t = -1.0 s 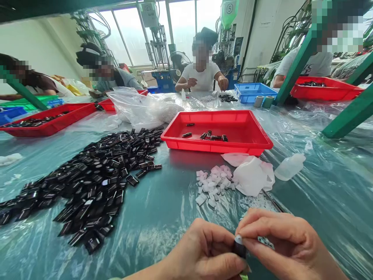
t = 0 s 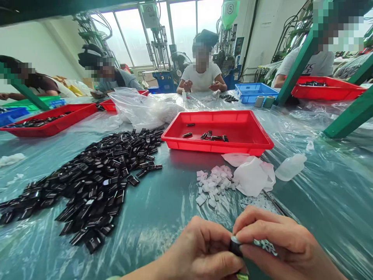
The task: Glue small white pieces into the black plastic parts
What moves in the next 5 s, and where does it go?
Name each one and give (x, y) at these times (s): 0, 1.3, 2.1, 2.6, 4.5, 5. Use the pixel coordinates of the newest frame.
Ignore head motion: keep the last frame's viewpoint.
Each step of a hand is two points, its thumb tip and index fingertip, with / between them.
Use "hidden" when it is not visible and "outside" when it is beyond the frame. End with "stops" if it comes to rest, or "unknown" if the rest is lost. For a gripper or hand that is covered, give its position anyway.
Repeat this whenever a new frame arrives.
black plastic part: (235, 247) (217, 216) (228, 231) (230, 238) hidden hidden
bunch of black plastic parts: hidden hidden hidden hidden (130, 192) (141, 217)
left hand: (250, 259)/(249, 274) (227, 217)/(222, 207) (230, 225)/(233, 225) (231, 232)/(235, 232) (140, 194)/(129, 179) (110, 237)/(137, 225)
right hand: (247, 245)/(237, 248) (242, 224)/(241, 231) (241, 242)/(244, 239) (241, 253)/(244, 243) unknown

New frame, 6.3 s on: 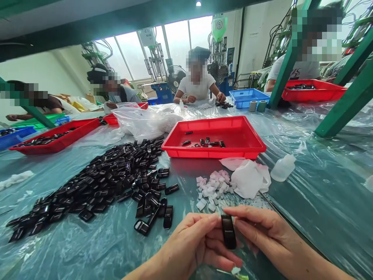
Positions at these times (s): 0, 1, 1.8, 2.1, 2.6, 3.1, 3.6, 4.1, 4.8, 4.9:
translucent white glue bottle: (283, 169) (285, 166) (250, 218) (249, 222) stops
black plastic part: (228, 231) (220, 232) (232, 254) (233, 255) (234, 255) (233, 252) (238, 258) stops
left hand: (221, 214)/(240, 230) (235, 240)/(234, 233) (243, 269)/(249, 266) (241, 267)/(247, 277) (247, 267)/outside (246, 268)/outside (251, 275)/outside (247, 276)/outside (245, 272)/outside (246, 275)/outside
right hand: (236, 222)/(220, 216) (278, 159)/(278, 156) (260, 211)/(236, 208) (254, 221)/(234, 218) (257, 221)/(237, 219) (259, 223)/(238, 222) (255, 226)/(237, 221) (261, 227)/(236, 220) (262, 230)/(239, 223) (260, 230)/(237, 220)

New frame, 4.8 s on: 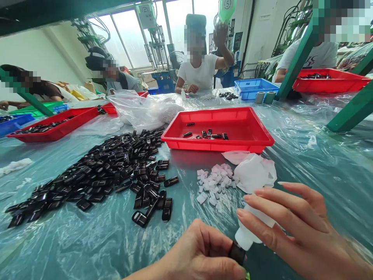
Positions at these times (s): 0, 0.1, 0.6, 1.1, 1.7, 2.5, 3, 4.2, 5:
translucent white glue bottle: (255, 222) (254, 222) (255, 222) (257, 224) (256, 222) (287, 162) stops
black plastic part: (237, 254) (238, 254) (238, 256) (238, 257) (238, 255) (228, 237) (222, 229) (228, 231) (231, 233)
left hand: (247, 272)/outside (248, 275)/outside outside outside (250, 274)/outside (223, 213)/(239, 240) (220, 206)/(232, 232) (242, 240)/(239, 248) (244, 243)/(239, 251)
right hand: (268, 230)/(243, 220) (266, 229)/(240, 218) (267, 222)/(242, 217) (273, 222)/(243, 220) (275, 236)/(241, 220) (272, 169)/(274, 161) (278, 158)/(291, 146) (247, 190)/(234, 193) (241, 198)/(240, 202)

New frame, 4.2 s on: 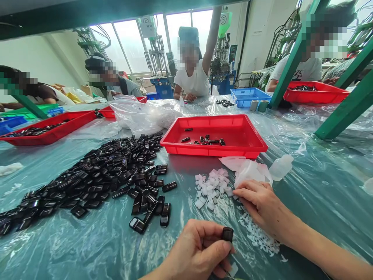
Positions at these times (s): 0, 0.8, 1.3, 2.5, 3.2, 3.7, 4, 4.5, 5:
black plastic part: (227, 236) (229, 237) (229, 238) (229, 238) (230, 240) (229, 239) (229, 241) (228, 241) (219, 230)
small white piece: hidden hidden hidden (232, 215) (231, 232) (228, 231) (229, 234) (227, 234) hidden
left hand: (240, 243)/(237, 252) (242, 247)/(237, 255) (240, 247)/(237, 257) (238, 247)/(237, 259) (237, 248)/(239, 260) (237, 244)/(239, 259) (234, 249)/(238, 265) (234, 247)/(235, 264) (229, 229)/(231, 240)
right hand: (244, 195)/(232, 198) (238, 203)/(238, 207) (239, 202)/(239, 211) (238, 215)/(234, 225) (239, 229)/(233, 238) (239, 234)/(225, 234) (238, 237)/(224, 239) (236, 239)/(230, 251) (245, 220)/(234, 223)

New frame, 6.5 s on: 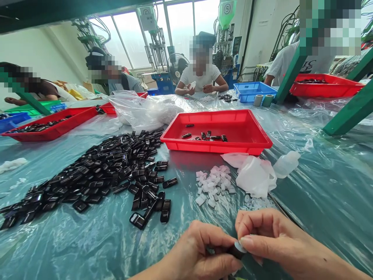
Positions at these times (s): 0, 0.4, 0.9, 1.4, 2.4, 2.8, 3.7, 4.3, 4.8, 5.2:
black plastic part: (235, 250) (235, 251) (233, 251) (223, 229) (221, 229) (224, 230) (206, 176) hidden hidden hidden
black plastic part: hidden hidden hidden hidden hidden hidden hidden hidden (164, 215) (226, 222)
left hand: (244, 263)/(253, 272) (245, 263)/(250, 273) (245, 259)/(252, 275) (231, 242)/(230, 216) (228, 226)/(223, 218) (227, 227)/(224, 223) (210, 175)/(208, 168) (196, 145)/(194, 142) (169, 224)/(170, 218) (234, 211)/(222, 205)
right hand: (239, 244)/(250, 252) (236, 246)/(244, 251) (236, 244)/(239, 242) (246, 207)/(245, 212) (241, 220)/(241, 223) (242, 243)/(247, 237) (240, 221)/(232, 228) (241, 224)/(236, 235) (240, 225)/(234, 233) (237, 242)/(230, 240)

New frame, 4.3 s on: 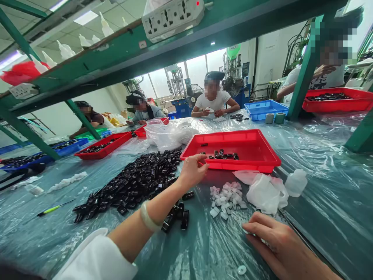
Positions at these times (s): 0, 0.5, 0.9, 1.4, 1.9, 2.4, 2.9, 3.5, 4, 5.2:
black plastic part: hidden (187, 219) (236, 227) (238, 230) (240, 234) (241, 231) (242, 225) (206, 203) (211, 211) (228, 222)
left hand: (210, 162)/(209, 159) (190, 226)/(191, 222) (240, 216)/(232, 212) (238, 214)/(236, 214) (238, 217)/(235, 227) (242, 223)/(236, 240) (244, 225)/(243, 222) (207, 193)/(207, 201) (213, 202)/(213, 209) (233, 223)/(233, 225)
right hand: (252, 234)/(248, 243) (250, 233)/(245, 241) (247, 248)/(241, 245) (245, 249)/(251, 263) (246, 251)/(254, 265) (245, 247)/(256, 259) (246, 239)/(257, 255) (241, 252)/(238, 253) unknown

